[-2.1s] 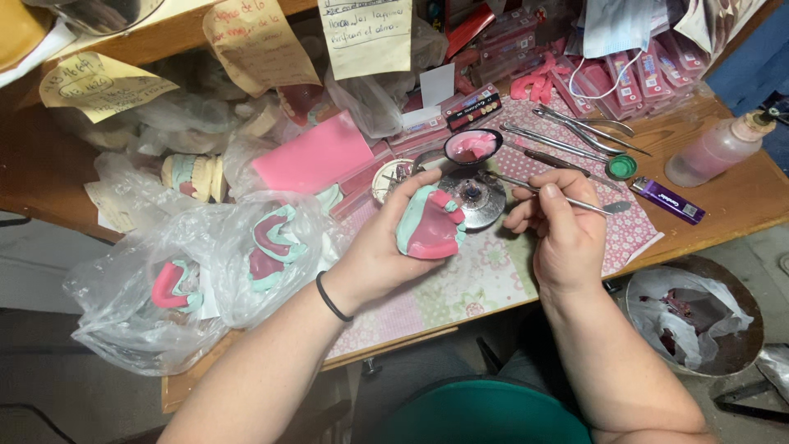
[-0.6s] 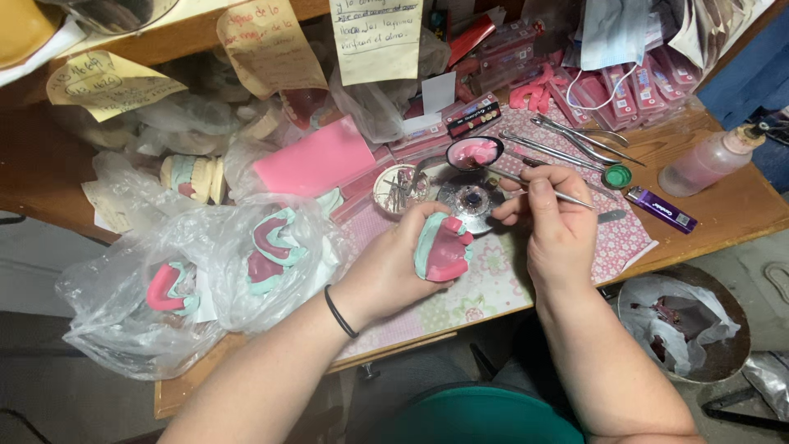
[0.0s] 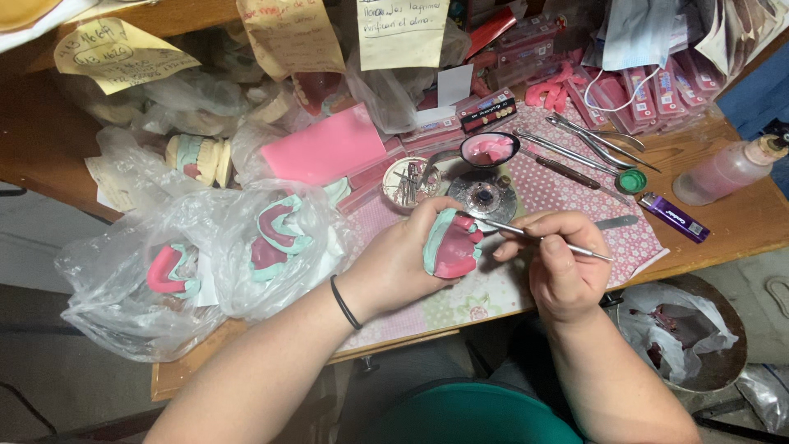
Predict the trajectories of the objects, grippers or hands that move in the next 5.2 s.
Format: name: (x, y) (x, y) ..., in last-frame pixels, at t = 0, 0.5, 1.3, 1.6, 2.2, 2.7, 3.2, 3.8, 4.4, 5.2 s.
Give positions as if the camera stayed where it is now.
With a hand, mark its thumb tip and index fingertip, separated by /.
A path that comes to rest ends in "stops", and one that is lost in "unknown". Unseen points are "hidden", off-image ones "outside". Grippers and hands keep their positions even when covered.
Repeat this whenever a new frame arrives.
metal wax spatula: (538, 238) (536, 238) (538, 248) (534, 245) (538, 242) (527, 247) (527, 247) (550, 231) (550, 199) (544, 216)
mint green dental cast: (443, 243) (444, 242) (443, 241) (441, 238) (441, 238) (440, 234) (441, 237) (442, 236) (431, 214) (442, 216)
pink wax denture base: (456, 249) (457, 248) (455, 246) (454, 243) (454, 243) (453, 241) (454, 243) (455, 244) (442, 221) (445, 228)
left hand: (458, 278)/(459, 202) (460, 280)/(461, 203) (459, 275)/(461, 200) (458, 276)/(458, 199) (461, 274)/(459, 197) (461, 273)/(459, 195) (461, 276)/(460, 198) (460, 276)/(463, 199) (461, 259)/(441, 174) (458, 269)/(450, 182)
right hand: (551, 239)/(531, 234) (544, 241)/(525, 236) (544, 252)/(525, 247) (544, 251)/(526, 244) (553, 248)/(532, 240) (535, 256)/(517, 247) (533, 255)/(517, 246) (560, 237)/(540, 227) (560, 204)/(551, 193) (489, 255)/(510, 240)

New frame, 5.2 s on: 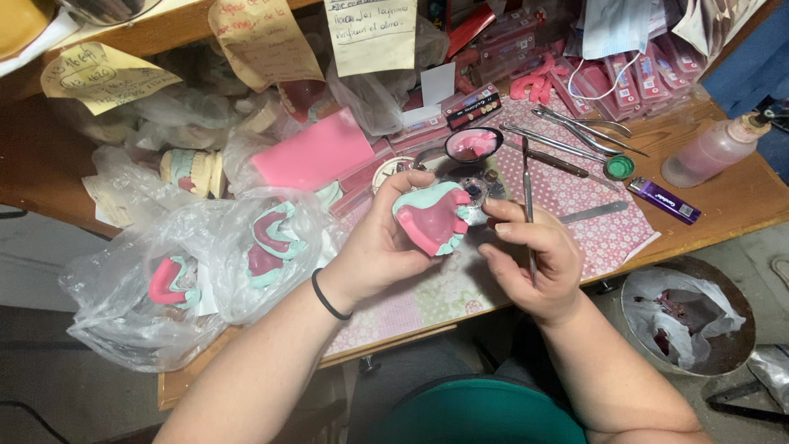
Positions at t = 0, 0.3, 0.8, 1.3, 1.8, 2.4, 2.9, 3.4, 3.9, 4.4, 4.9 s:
metal wax spatula: (529, 206) (530, 209) (509, 212) (500, 238) (500, 234) (510, 219) (547, 201) (526, 215) (519, 234) (535, 207) (539, 200)
mint green dental cast: (429, 212) (436, 218) (444, 230) (445, 232) (439, 228) (445, 238) (422, 259) hidden hidden hidden hidden
pink wax denture base: (433, 223) (438, 226) (452, 227) (453, 218) (448, 220) (469, 227) (499, 213) (478, 240) (428, 243) (432, 232) (431, 234)
left hand: (448, 263)/(435, 178) (446, 263)/(432, 188) (451, 269)/(453, 189) (460, 265)/(455, 193) (455, 269)/(436, 182) (448, 257)/(451, 198) (404, 290)/(426, 226) (449, 248)/(448, 236) (433, 234)/(432, 217) (444, 236)/(433, 216) (430, 232)/(431, 215)
right hand: (477, 248)/(496, 231) (476, 246)/(495, 232) (471, 248)/(484, 239) (461, 258)/(482, 251) (465, 259)/(488, 249) (464, 252)/(497, 240) (510, 219)/(545, 206) (492, 246)/(524, 232) (484, 236)/(484, 226) (532, 199)/(517, 192) (540, 196)/(537, 190)

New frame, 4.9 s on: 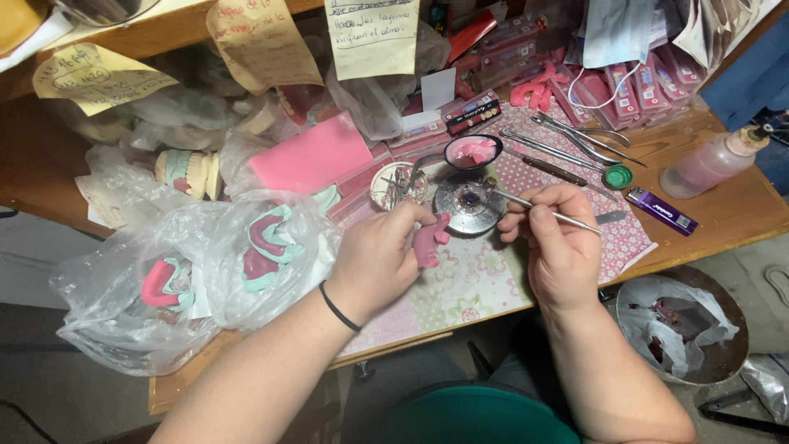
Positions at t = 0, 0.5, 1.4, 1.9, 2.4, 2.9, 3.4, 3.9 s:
metal wax spatula: (538, 208) (528, 191) (509, 251) (511, 253) (509, 255) (526, 217) stops
left hand: (429, 239)/(429, 222) (423, 234)/(425, 217) (413, 236)/(425, 214) (419, 234)/(424, 216) stops
right hand: (539, 205)/(536, 199) (535, 194)/(522, 187) (523, 263)/(504, 252) (525, 264)/(506, 254) (525, 270)/(505, 258) (525, 216)/(518, 207) stops

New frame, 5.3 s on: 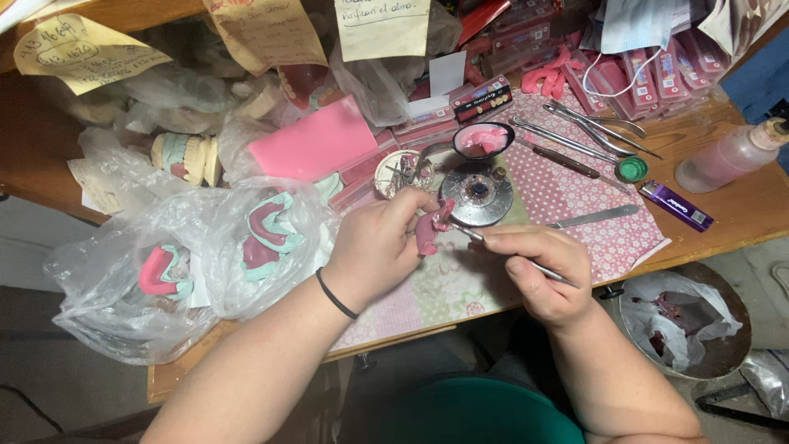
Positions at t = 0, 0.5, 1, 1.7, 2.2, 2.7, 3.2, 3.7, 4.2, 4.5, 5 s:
metal wax spatula: (512, 253) (511, 255) (513, 253) (509, 259) (510, 253) (502, 258) (509, 254) (509, 258) (502, 260) (506, 248) (551, 181)
right hand: (509, 261)/(487, 245) (507, 264)/(486, 248) (514, 264)/(491, 246) (512, 273)/(487, 255) (511, 265)/(491, 247) (500, 270)/(478, 250) (511, 268)/(488, 248) (512, 270)/(488, 250) (495, 272)/(473, 252) (501, 259)/(480, 240) (546, 186)/(542, 170)

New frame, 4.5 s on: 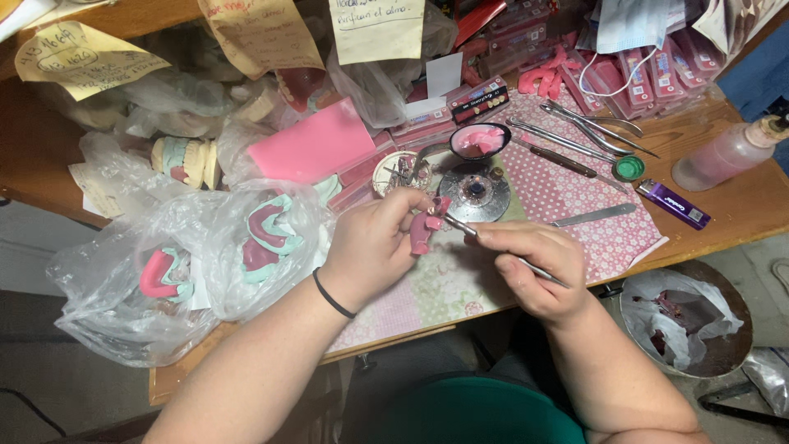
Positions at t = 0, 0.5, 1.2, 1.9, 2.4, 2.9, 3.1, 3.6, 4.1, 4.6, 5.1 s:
metal wax spatula: (503, 248) (548, 181) (549, 210) (538, 210) (546, 175) (523, 238) (498, 253) stops
right hand: (499, 259)/(478, 240) (543, 186)/(539, 170) (552, 203)/(535, 196) (542, 203)/(530, 199) (548, 167)/(538, 162) (530, 239)/(512, 235) (503, 264)/(488, 253) (501, 264)/(486, 253) (501, 265)/(487, 254) (506, 265)/(489, 253) (501, 269)/(486, 258)

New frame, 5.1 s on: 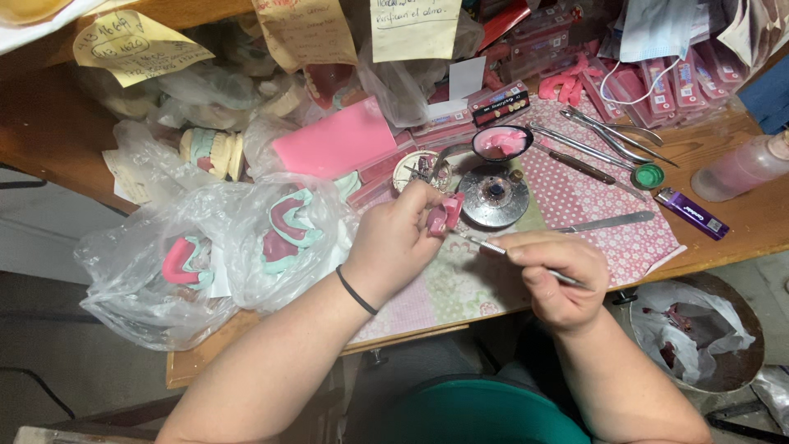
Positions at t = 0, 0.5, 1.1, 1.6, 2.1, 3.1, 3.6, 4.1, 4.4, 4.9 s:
metal wax spatula: (519, 258) (522, 257) (510, 262) (516, 257) (556, 210) (581, 201) (574, 179) (559, 216) (536, 230) (543, 231)
right hand: (519, 269)/(503, 258) (517, 267)/(502, 253) (503, 275)/(489, 260) (511, 269)/(497, 254) (569, 207)/(549, 204) (593, 191)/(572, 188) (577, 166)/(567, 169) (590, 211)/(565, 210) (558, 232)/(541, 229) (566, 233)/(553, 229)

